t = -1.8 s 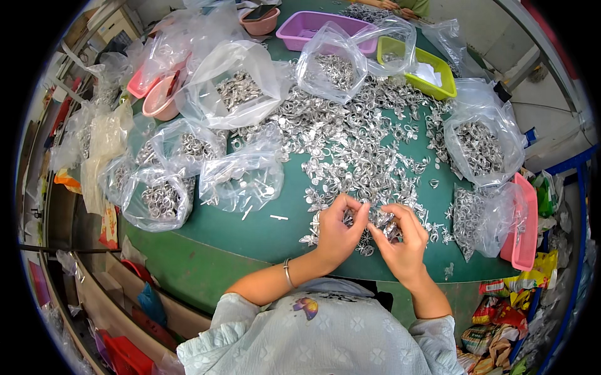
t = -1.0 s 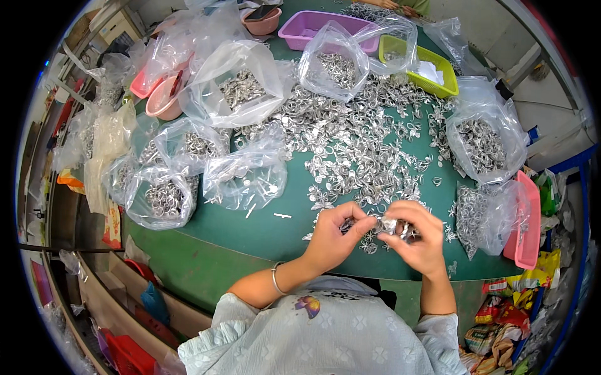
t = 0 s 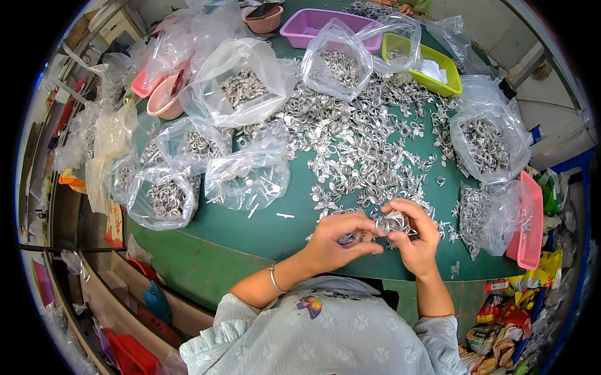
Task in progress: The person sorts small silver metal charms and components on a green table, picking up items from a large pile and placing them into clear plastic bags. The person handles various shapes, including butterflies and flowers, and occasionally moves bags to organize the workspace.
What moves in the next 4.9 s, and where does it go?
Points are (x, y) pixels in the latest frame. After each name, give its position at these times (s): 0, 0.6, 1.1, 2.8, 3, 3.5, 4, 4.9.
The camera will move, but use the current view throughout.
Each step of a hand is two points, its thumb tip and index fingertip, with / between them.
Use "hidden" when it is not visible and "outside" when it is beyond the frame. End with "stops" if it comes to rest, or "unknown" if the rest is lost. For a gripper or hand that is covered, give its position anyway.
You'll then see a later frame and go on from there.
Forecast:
bunch of silver metal rings: (393, 223) (386, 220) (383, 218) (374, 218) (382, 220) (530, 229) hidden hidden
left hand: (377, 246)/(374, 237) (370, 235)/(367, 231) (370, 223)/(369, 225) (359, 222)/(356, 221) (362, 217)/(358, 214) (372, 227)/(378, 226) (367, 229)/(375, 227) (356, 226)/(366, 221)
right hand: (383, 232)/(390, 204) (381, 232)/(384, 209) (385, 222)/(385, 204) (374, 222)/(372, 210) (372, 220)/(378, 207) (537, 230)/(541, 229) (405, 196)/(409, 177) (386, 203)/(387, 193)

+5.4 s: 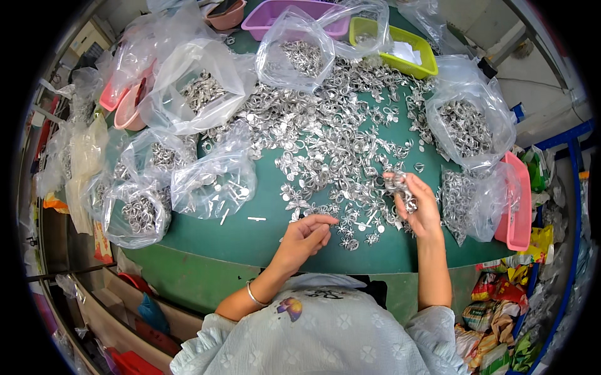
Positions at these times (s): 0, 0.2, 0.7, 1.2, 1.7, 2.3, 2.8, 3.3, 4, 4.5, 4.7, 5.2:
handful of silver rings and charms: (402, 191) (401, 192) (373, 214) (369, 217) (367, 214) (368, 212) (398, 186) (407, 179) (375, 144) (392, 149) (403, 134) (373, 119)
left hand: (329, 227)/(337, 222) (328, 228)/(337, 222) (359, 219)/(359, 201) (346, 216)/(351, 202) (345, 215)/(350, 202) (347, 218)/(347, 212) (308, 182)/(307, 182) (290, 182)/(288, 181) (292, 197)/(289, 193) (288, 203)/(282, 190) (288, 217)/(286, 205) (282, 228)/(282, 223)
right hand: (408, 177)/(398, 181) (411, 175)/(400, 175) (378, 196)/(369, 197) (376, 201)/(364, 196) (362, 216)/(358, 201) (363, 211)/(359, 199) (385, 183)/(383, 173) (411, 163)/(398, 157) (369, 139)/(369, 135) (388, 135)/(383, 132) (416, 119)/(401, 107) (361, 121)/(369, 113)

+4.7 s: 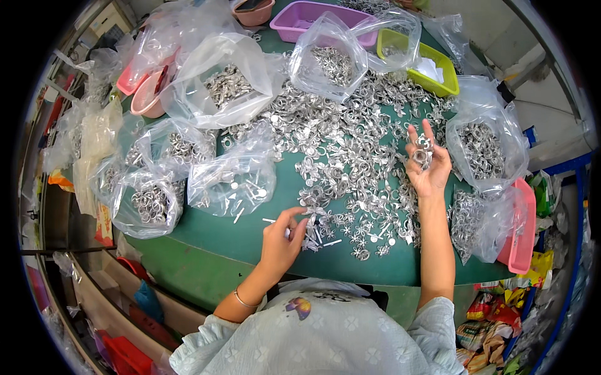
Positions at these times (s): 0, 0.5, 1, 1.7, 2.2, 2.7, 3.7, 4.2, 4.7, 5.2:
handful of silver rings and charms: (423, 152) (394, 133) (425, 133) (417, 133) (490, 144) hidden hidden hidden hidden hidden
cluster of silver metal rings: hidden hidden hidden hidden hidden (378, 122) (382, 144) (389, 145) (383, 145) (416, 147)
left hand: (304, 222)/(303, 210) (295, 232)/(297, 227) stops
right hand: (437, 139)/(423, 125) (382, 134)/(390, 127) (412, 125)/(415, 127) (406, 133)/(408, 131) (486, 136)/(494, 128) (380, 127)/(377, 111) (375, 146)/(378, 141) (386, 147)/(384, 135) (376, 144)/(371, 135) (398, 141)/(395, 143)

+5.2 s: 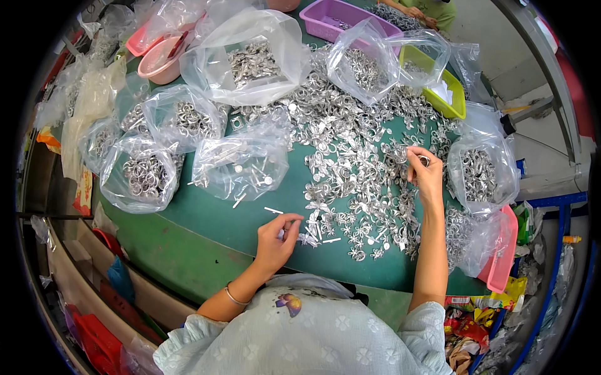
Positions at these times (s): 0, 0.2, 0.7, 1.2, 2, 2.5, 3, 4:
cluster of silver metal rings: (422, 161) (394, 176) (366, 210) (359, 222) (359, 239) (370, 236) (371, 233) (522, 266)
left hand: (297, 223)/(300, 219) (297, 222)/(300, 218) (356, 213)/(356, 192) (351, 225)/(362, 205) (353, 250)/(357, 220) (356, 240)/(358, 225) (346, 223)/(361, 233) (347, 227)/(357, 227)
right hand: (407, 153)/(403, 154) (398, 168)/(392, 170) (364, 210)/(361, 201) (362, 237)/(367, 230) (362, 250)/(372, 249) (370, 240)/(380, 238) (377, 227)/(376, 236) (523, 260)/(519, 261)

